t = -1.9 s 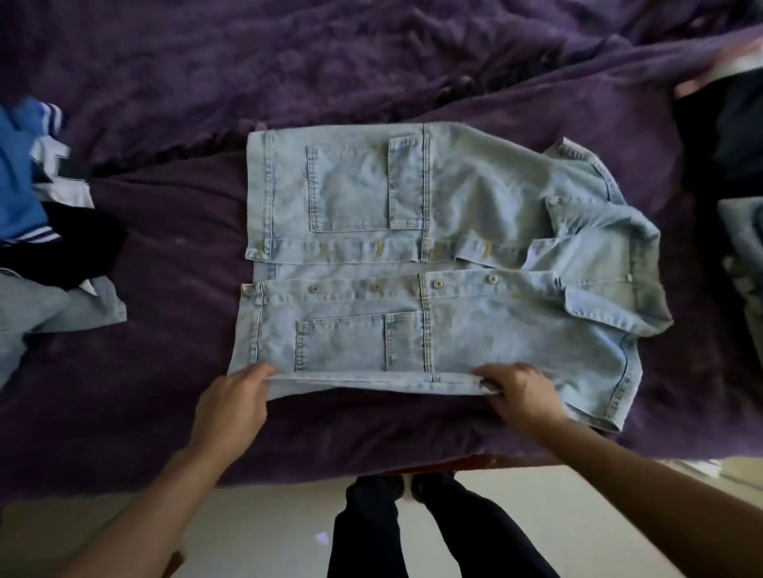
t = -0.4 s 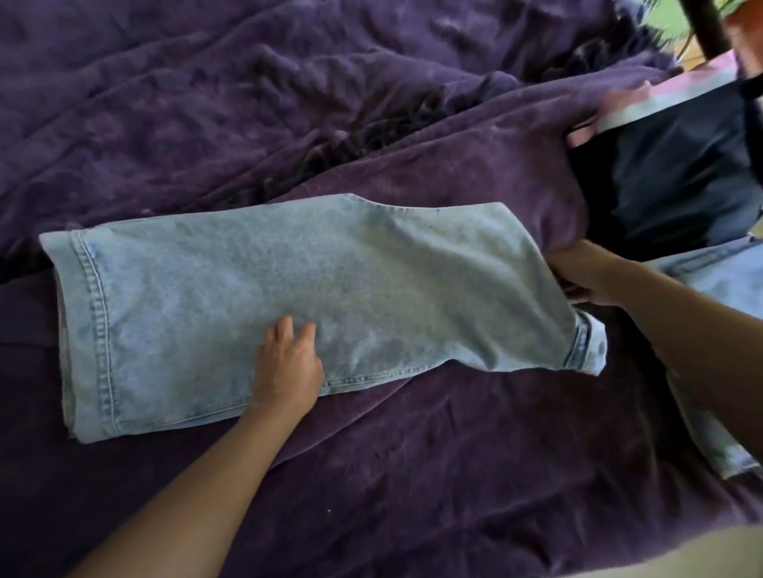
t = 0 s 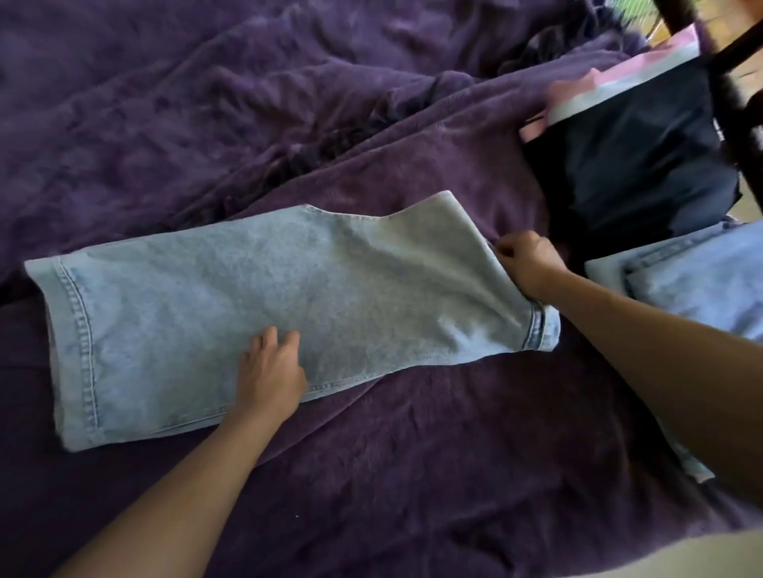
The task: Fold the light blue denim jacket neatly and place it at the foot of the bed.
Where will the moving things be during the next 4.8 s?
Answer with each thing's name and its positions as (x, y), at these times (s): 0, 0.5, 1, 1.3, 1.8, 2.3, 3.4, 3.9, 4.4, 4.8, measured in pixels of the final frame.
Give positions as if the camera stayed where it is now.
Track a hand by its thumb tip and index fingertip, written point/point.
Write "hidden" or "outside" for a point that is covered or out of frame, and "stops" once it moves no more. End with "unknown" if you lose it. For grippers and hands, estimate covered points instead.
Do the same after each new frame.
light blue denim jacket: (304, 307) (256, 318) (167, 347) (179, 342) outside outside (42, 407) (589, 263) outside (739, 115)
left hand: (291, 362)/(291, 337) (284, 365)/(283, 342) (273, 378)/(267, 350) (277, 375)/(273, 349) (117, 459)/(125, 441) (67, 392)/(64, 369) (125, 370)/(106, 340) (445, 270)/(424, 224) (656, 173)/(627, 121) (604, 212)/(581, 169)
right hand: (480, 248)/(501, 270) (414, 292)/(444, 279) (329, 288)/(333, 282) (343, 310)/(358, 309) (52, 361)/(80, 371) (113, 306)/(100, 268) (178, 354)/(211, 298) (541, 265)/(576, 180) (730, 139)/(750, 87) (687, 174)/(691, 130)

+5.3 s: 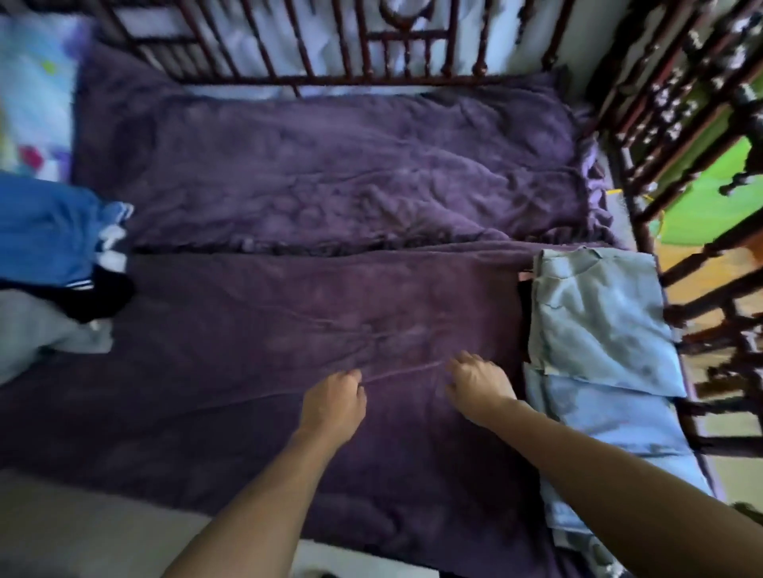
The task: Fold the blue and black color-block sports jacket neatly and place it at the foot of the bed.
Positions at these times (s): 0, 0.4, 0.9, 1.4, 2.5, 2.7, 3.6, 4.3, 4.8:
blue and black sports jacket: (50, 229) (50, 229) (50, 229) (50, 229) outside outside outside outside outside
left hand: (361, 382)/(359, 381) (43, 546)/(51, 542) outside outside outside outside outside outside outside
right hand: (445, 379)/(449, 371) (192, 444)/(205, 430) (3, 411)/(21, 399) outside (16, 239)/(16, 245) outside outside outside outside

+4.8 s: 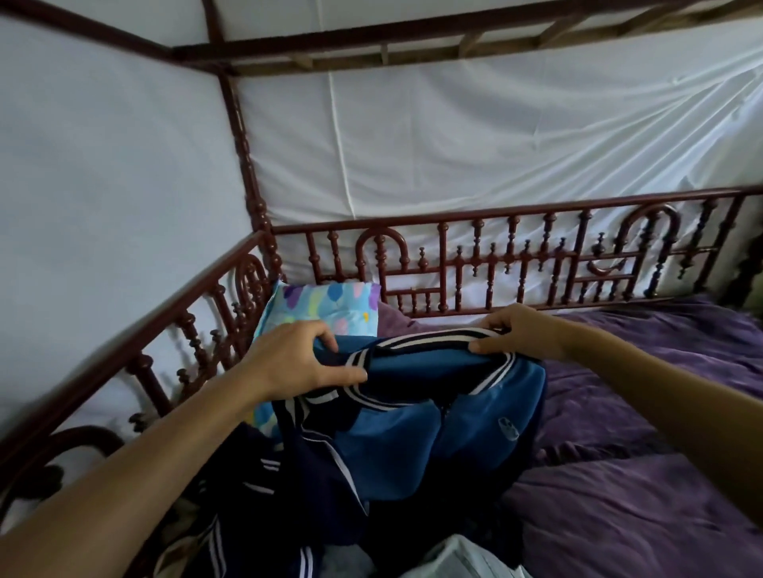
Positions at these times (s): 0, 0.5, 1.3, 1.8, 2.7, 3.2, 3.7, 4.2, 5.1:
blue and black sports jacket: (411, 435) (407, 415) (392, 437) (422, 442) (678, 542) outside outside outside outside
left hand: (362, 369)/(331, 360) (340, 289)/(338, 288) (295, 304)/(296, 298) (353, 298)/(324, 276) (592, 306)/(599, 301) (722, 393)/(730, 397) outside outside (621, 480)/(591, 468)
right hand: (469, 349)/(475, 351) (461, 409)/(448, 349) (473, 361)/(514, 353) (552, 293)/(572, 291) outside outside outside outside (747, 409)/(748, 405)

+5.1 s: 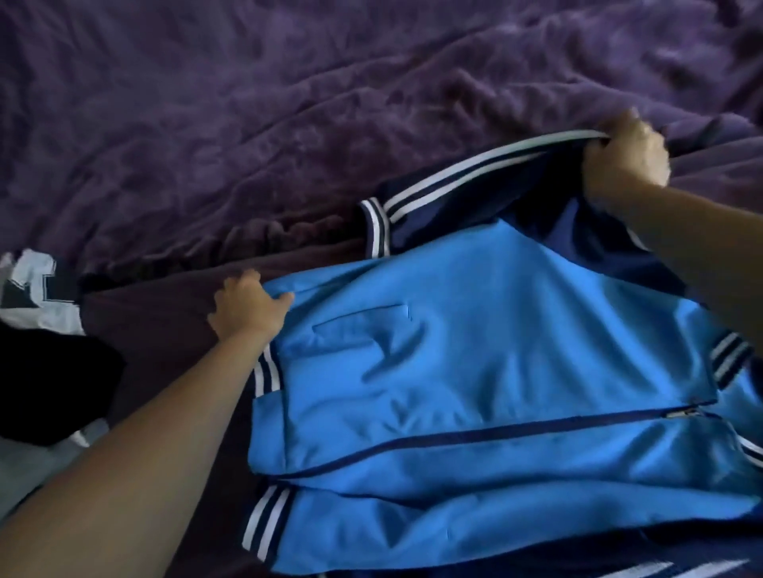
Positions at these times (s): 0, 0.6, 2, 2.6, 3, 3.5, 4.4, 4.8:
blue and black sports jacket: (489, 381) (477, 372) (487, 468) (495, 460) (489, 397) (511, 395) (465, 322) (452, 303)
left hand: (292, 294)/(256, 275) (259, 257)/(229, 239) outside outside/(348, 533) (324, 550)/(333, 495) (300, 563)/(329, 570) (314, 334)/(318, 306) (313, 240)/(304, 223)
right hand: (598, 140)/(612, 127) (508, 273)/(518, 221) outside (595, 547)/(598, 509) (620, 509)/(609, 447) (617, 543)/(587, 518) (487, 319)/(481, 284) (507, 214)/(512, 194)

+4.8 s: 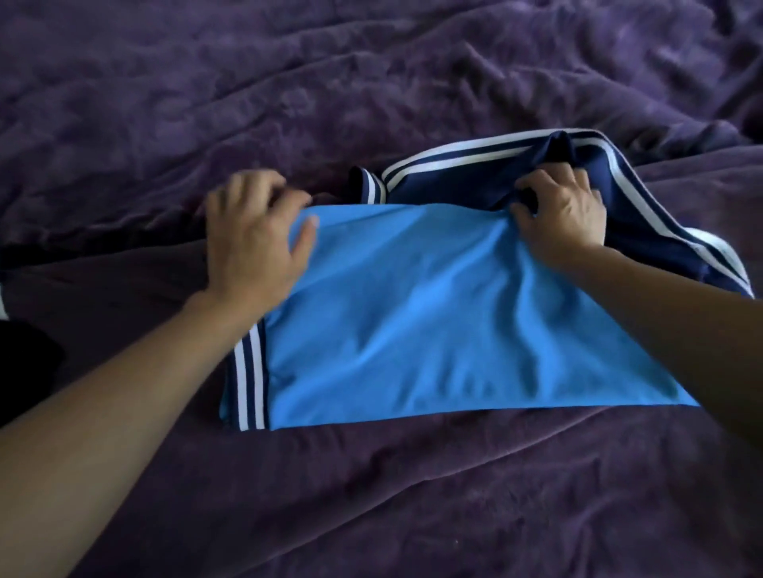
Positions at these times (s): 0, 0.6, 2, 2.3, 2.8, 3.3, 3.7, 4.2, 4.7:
blue and black sports jacket: (459, 298) (487, 294) (480, 337) (467, 352) (446, 336) (419, 340) (323, 370) (302, 356) (314, 326)
left hand: (311, 221)/(300, 200) (390, 163)/(382, 186) (543, 388)/(561, 337) (470, 365)/(488, 349) (525, 406)/(537, 366) (467, 415)/(466, 370) (275, 502)/(272, 466) (281, 359)/(257, 321) (276, 326)/(250, 289)
right hand: (517, 206)/(523, 184) (591, 187)/(611, 157) (751, 323)/(735, 334) (637, 353)/(645, 296) (635, 327)/(640, 312) (542, 336)/(541, 313) (297, 335)/(336, 298) (378, 331)/(361, 313) (357, 317)/(401, 278)

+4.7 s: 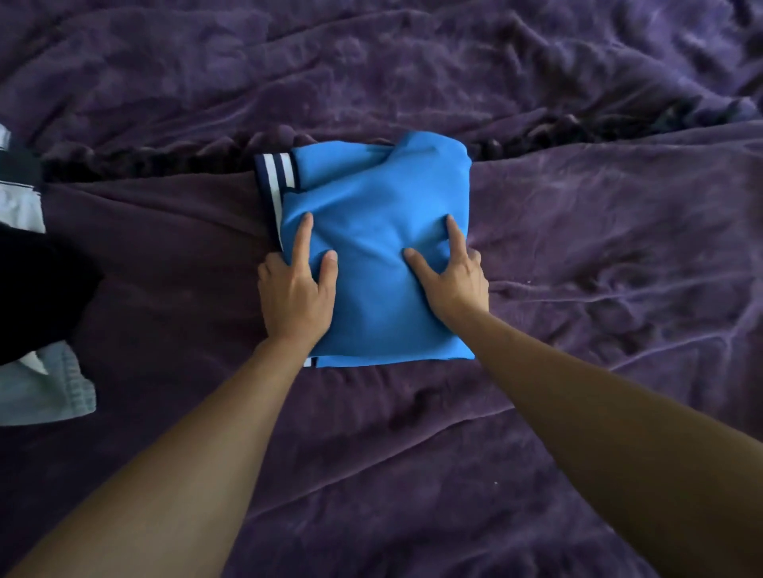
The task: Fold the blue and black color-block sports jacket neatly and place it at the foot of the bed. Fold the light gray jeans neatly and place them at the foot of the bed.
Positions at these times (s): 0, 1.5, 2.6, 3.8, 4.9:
blue and black sports jacket: (372, 250) outside outside hidden hidden
left hand: (331, 252)/(306, 215) outside outside unknown
right hand: (408, 250)/(449, 219) outside outside outside outside

